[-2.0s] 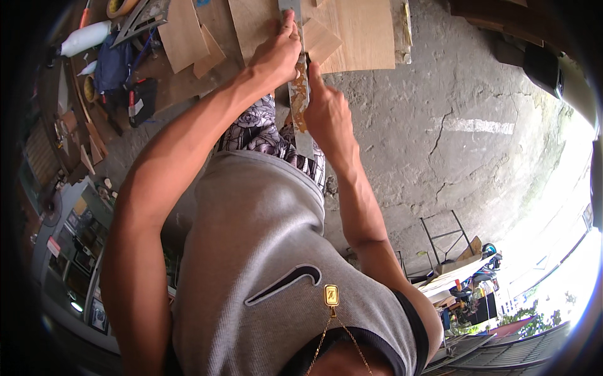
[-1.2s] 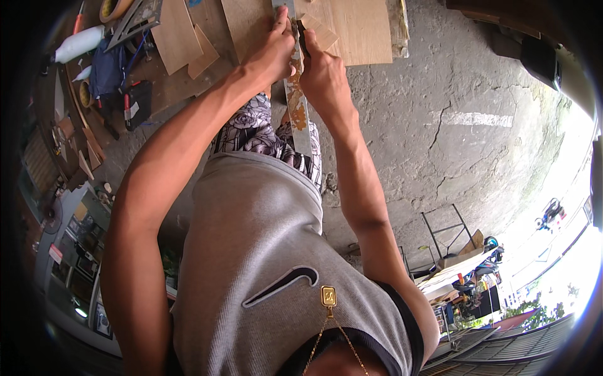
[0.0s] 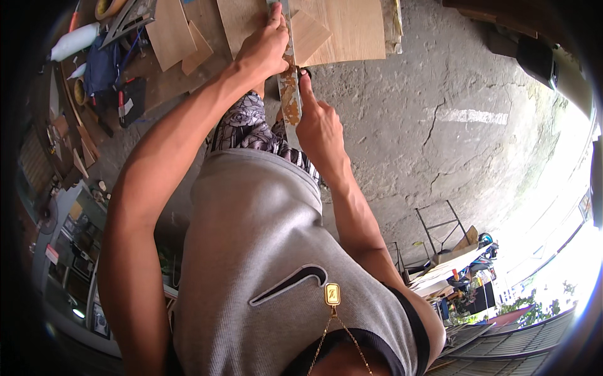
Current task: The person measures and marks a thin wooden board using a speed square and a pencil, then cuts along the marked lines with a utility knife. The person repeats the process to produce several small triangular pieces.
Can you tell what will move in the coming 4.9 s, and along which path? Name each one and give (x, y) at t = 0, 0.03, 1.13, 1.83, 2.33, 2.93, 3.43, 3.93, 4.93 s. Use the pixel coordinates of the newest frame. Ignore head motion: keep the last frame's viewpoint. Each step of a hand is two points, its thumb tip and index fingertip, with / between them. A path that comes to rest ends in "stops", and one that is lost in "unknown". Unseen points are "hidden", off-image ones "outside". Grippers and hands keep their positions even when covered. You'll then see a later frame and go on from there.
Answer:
long metal ruler with rusty patches: (288, 70) (289, 68) (290, 69) (288, 68) (290, 68) (287, 65) (289, 65) (282, 43) (284, 45)
yellow and black utility knife: (303, 77) (305, 77) (299, 34) (308, 67) (299, 34) (310, 62) (300, 33) (305, 97) (302, 40)
thin plywood piece, broad triangle: (309, 36) (310, 34) (317, 25) (311, 30) (316, 26) (311, 30) (318, 28) (306, 33) (314, 27)
left hand: (281, 61)/(279, 12) (282, 59)/(280, 11) (295, 31)/(298, 21) (280, 56)/(280, 10) (283, 56)/(279, 9) (282, 61)/(277, 14) (282, 53)/(281, 9) (280, 58)/(280, 13) (282, 59)/(281, 11)
right hand: (306, 107)/(310, 75) (308, 116)/(312, 84) (290, 55)/(310, 22) (313, 90)/(314, 59) (307, 52)/(305, 24) (313, 91)/(318, 59) (301, 54)/(307, 25) (311, 123)/(308, 85) (303, 58)/(310, 30)

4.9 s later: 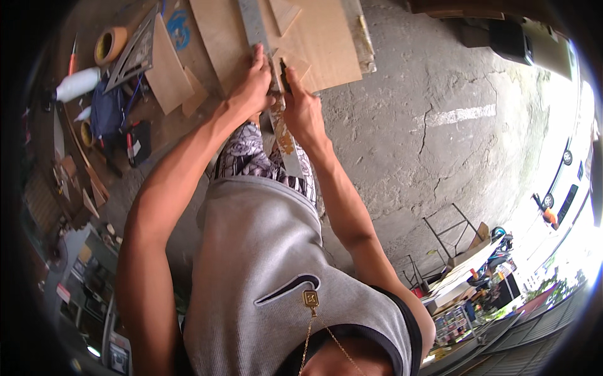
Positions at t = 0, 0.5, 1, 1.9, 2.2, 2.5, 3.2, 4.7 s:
long metal ruler with rusty patches: (271, 86) (278, 103) (279, 105) (283, 108) (280, 105) (280, 104) (280, 105) (283, 60)
yellow and black utility knife: (286, 80) (281, 76) (280, 86) (284, 77) (287, 104) (299, 110) (285, 97) (313, 123)
thin plywood piece, broad triangle: (295, 66) (297, 66) (293, 67) (299, 65) (293, 71) (292, 68) (293, 70) (269, 89)
left hand: (272, 99)/(263, 55) (270, 94)/(262, 53) (269, 99)/(262, 59) (271, 97)/(263, 54) (272, 98)/(260, 53) (270, 99)/(261, 54) (270, 95)/(262, 55) (264, 116)/(252, 84)
right hand: (290, 96)/(292, 69) (285, 96)/(289, 67) (290, 112)/(288, 82) (291, 90)/(288, 66) (294, 131)/(293, 100) (303, 131)/(304, 98) (288, 125)/(290, 93) (309, 128)/(326, 101)

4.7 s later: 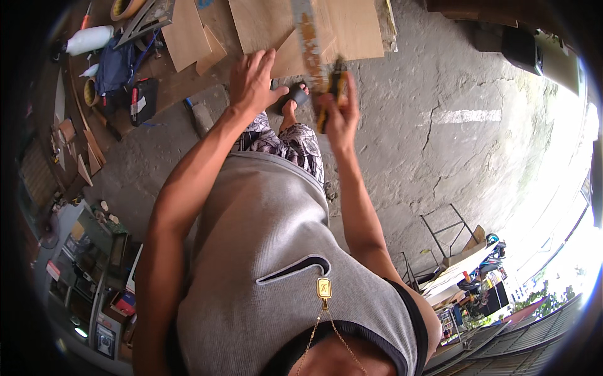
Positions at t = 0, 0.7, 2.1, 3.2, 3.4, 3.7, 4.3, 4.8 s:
long metal ruler with rusty patches: (307, 30) outside stops
yellow and black utility knife: (332, 94) (296, 13) (311, 21) (300, 14) (312, 29) (326, 53) (297, 57) (292, 62)
thin plywood piece, broad triangle: (290, 56) (228, 53) (252, 29) (169, 30) (184, 36) (261, 36) (265, 46) (266, 50)
left hand: (281, 83)/(274, 49) (221, 86)/(197, 73) (244, 42)/(224, 50) (166, 36)/(171, 46) (187, 49)/(187, 56) (263, 48)/(251, 47) (261, 52)/(251, 51) (259, 54)/(254, 51)
right hand: (327, 98)/(348, 74) (296, 27)/(304, 6) (270, 18)/(270, 15) (293, 23)/(301, 5) (291, 21)/(297, 9) (306, 47)/(316, 46) (292, 65)/(303, 57) (298, 73)/(302, 63)

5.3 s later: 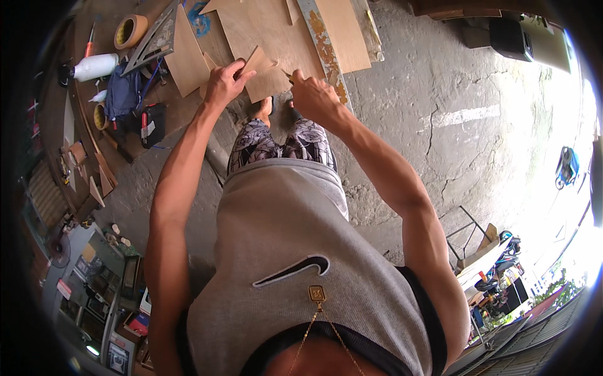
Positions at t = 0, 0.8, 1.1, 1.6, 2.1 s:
yellow and black utility knife: (294, 81) (290, 79) (296, 30) outside outside
thin plywood piece, broad triangle: (257, 63) (257, 64) (231, 63) (167, 155) (123, 218)
left hand: (255, 71)/(239, 71) (254, 70)/(237, 74) (237, 72)/(234, 70) (183, 163)/(174, 154) (127, 225)/(125, 219)
right hand: (295, 93)/(302, 85) (286, 83)/(296, 79) (298, 45)/(300, 22) (180, 140)/(180, 137) (117, 186)/(105, 180)

